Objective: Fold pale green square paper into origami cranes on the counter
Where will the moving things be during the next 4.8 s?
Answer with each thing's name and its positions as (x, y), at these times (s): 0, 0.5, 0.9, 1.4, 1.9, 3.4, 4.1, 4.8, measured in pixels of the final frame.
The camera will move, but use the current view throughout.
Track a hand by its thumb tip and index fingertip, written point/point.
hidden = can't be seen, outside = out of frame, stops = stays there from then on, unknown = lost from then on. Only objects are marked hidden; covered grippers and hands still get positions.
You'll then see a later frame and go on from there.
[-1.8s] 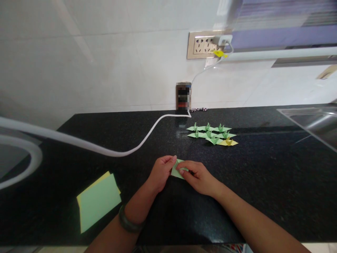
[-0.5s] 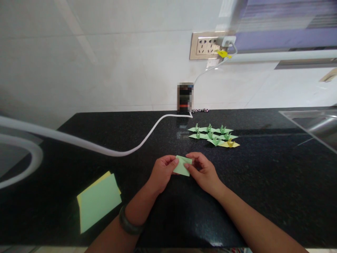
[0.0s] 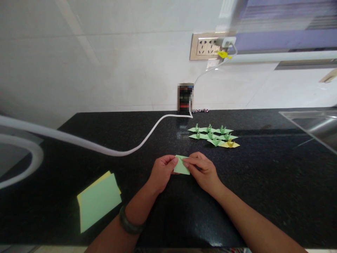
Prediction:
left hand: (178, 159)/(182, 158) (178, 160)/(181, 160) (178, 159)/(181, 161) (180, 161)/(181, 163) (179, 161)/(180, 163) (185, 166)/(185, 172) (177, 158)/(180, 163) (179, 158)/(181, 163)
right hand: (188, 165)/(183, 161) (186, 168)/(180, 164) (184, 171)/(179, 169) (185, 163)/(186, 163) (185, 169)/(183, 170) (188, 162)/(188, 165) (188, 166)/(186, 158) (188, 168)/(184, 161)

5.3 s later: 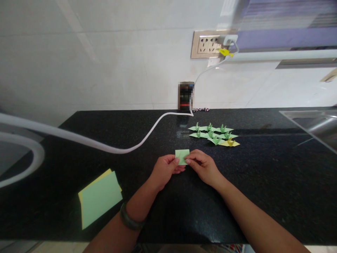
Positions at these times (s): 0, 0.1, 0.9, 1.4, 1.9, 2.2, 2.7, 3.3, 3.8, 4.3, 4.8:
pale green folded origami paper: (182, 157) (183, 156) (183, 158) (186, 162) (185, 163) (185, 159) (183, 160) (183, 161) (184, 163) (188, 166) (189, 167)
left hand: (181, 159)/(184, 160) (183, 161)/(185, 159) (186, 164)/(186, 165) (185, 166)/(185, 171) (178, 155)/(180, 164) (182, 159)/(181, 162) (181, 159)/(182, 160) (179, 158)/(183, 159) (182, 160)/(186, 162) (185, 163)/(190, 166) (185, 163)/(190, 167)
right hand: (189, 161)/(185, 161) (189, 159)/(187, 160) (189, 159)/(189, 161) (185, 165)/(189, 164) (186, 164)/(186, 168) (185, 163)/(184, 166) (183, 165)/(182, 168) (186, 159)/(184, 167) (187, 162)/(185, 160) stops

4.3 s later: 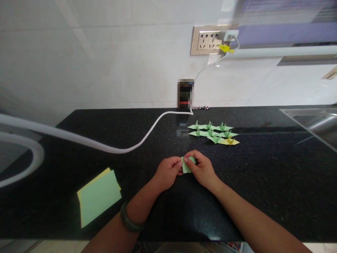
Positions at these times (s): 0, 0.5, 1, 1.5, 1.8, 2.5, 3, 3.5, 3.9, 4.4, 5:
left hand: (184, 162)/(189, 165) (184, 162)/(189, 166) (183, 159)/(185, 162) (182, 158)/(183, 162) (181, 160)/(182, 165) (183, 160)/(184, 164) (182, 159)/(183, 164) (183, 161)/(184, 165) (183, 161)/(183, 165) (182, 161)/(182, 167) (179, 157)/(181, 162)
right hand: (186, 159)/(185, 160) (186, 160)/(186, 161) (185, 161)/(186, 161) (185, 159)/(185, 162) (184, 161)/(184, 163) (185, 159)/(185, 162) (185, 159)/(183, 162) (186, 159)/(185, 162) (185, 160)/(184, 162) (185, 160)/(183, 161) (181, 166)/(184, 169)

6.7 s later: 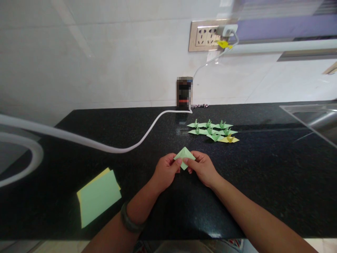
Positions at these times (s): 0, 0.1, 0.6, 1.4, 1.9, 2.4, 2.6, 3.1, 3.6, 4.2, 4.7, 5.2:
pale green folded origami paper: (185, 157) (184, 157) (186, 157) (181, 161) (179, 162) (179, 163) (179, 162) (178, 163) (177, 164) (177, 164) (178, 165) (180, 166)
left hand: (182, 159)/(182, 165) (182, 158)/(181, 164) (184, 160)/(184, 159) (180, 157)/(184, 155) (178, 156)/(182, 155) (179, 157)/(183, 155) (178, 156)/(182, 155) (176, 155)/(180, 155) (177, 155)/(179, 157) (177, 154)/(180, 156) (181, 158)/(180, 159) (179, 156)/(179, 158)
right hand: (185, 159)/(185, 162) (186, 157)/(186, 161) (186, 161)/(186, 162) (186, 156)/(187, 156) (187, 162)/(180, 157) (187, 163)/(179, 156) (188, 164)/(179, 157) (188, 166)/(177, 159) (186, 167)/(176, 159) (183, 163)/(182, 165) (183, 163)/(183, 169) (185, 162)/(185, 168)

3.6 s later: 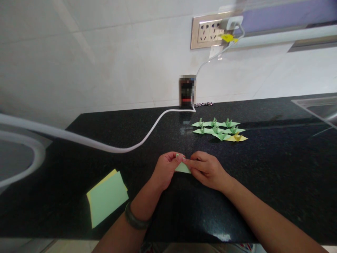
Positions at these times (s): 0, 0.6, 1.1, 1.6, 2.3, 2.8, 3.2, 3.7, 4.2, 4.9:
pale green folded origami paper: (183, 166) (183, 165) (184, 167) (186, 167) (185, 157) (185, 155) (188, 155) (188, 155) (189, 158) (188, 164)
left hand: (183, 156)/(185, 158) (183, 156)/(186, 157) (187, 160)/(186, 161) (185, 157)/(185, 159) (183, 156)/(186, 158) (183, 156)/(188, 156) (188, 158)/(193, 158) (190, 161)/(192, 161) (190, 163)/(192, 165) (185, 158)/(182, 164)
right hand: (193, 168)/(181, 161) (189, 164)/(188, 166) (189, 164)/(190, 170) (191, 164)/(191, 169) (197, 158)/(190, 154) (193, 162)/(188, 160) (194, 158)/(192, 160) (193, 159)/(191, 160) (191, 160)/(191, 156) (188, 167)/(193, 171)

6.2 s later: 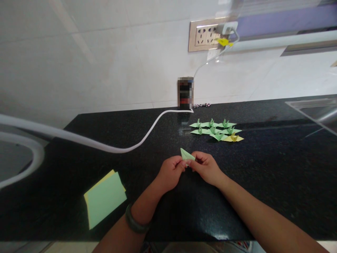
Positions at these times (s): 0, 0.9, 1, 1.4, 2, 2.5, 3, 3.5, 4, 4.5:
pale green folded origami paper: (187, 156) (190, 157) (188, 159) (186, 163) (187, 165) (188, 165) (187, 163) (186, 168) (188, 158) (188, 158)
left hand: (186, 161)/(186, 169) (189, 167)/(186, 170) (191, 169)/(189, 169) (185, 160)/(185, 160) (186, 163)/(183, 159) (185, 159)/(186, 162) (185, 161)/(186, 162) (185, 163)/(187, 166) (188, 164)/(190, 163) (182, 158)/(183, 164)
right hand: (187, 161)/(189, 165) (191, 156)/(193, 159) (190, 156)/(191, 159) (187, 161)/(187, 160) (189, 161)/(187, 159) (191, 161)/(189, 162) (188, 161)/(186, 161) (188, 163)/(189, 165) (191, 156)/(191, 157) (194, 153)/(191, 157)

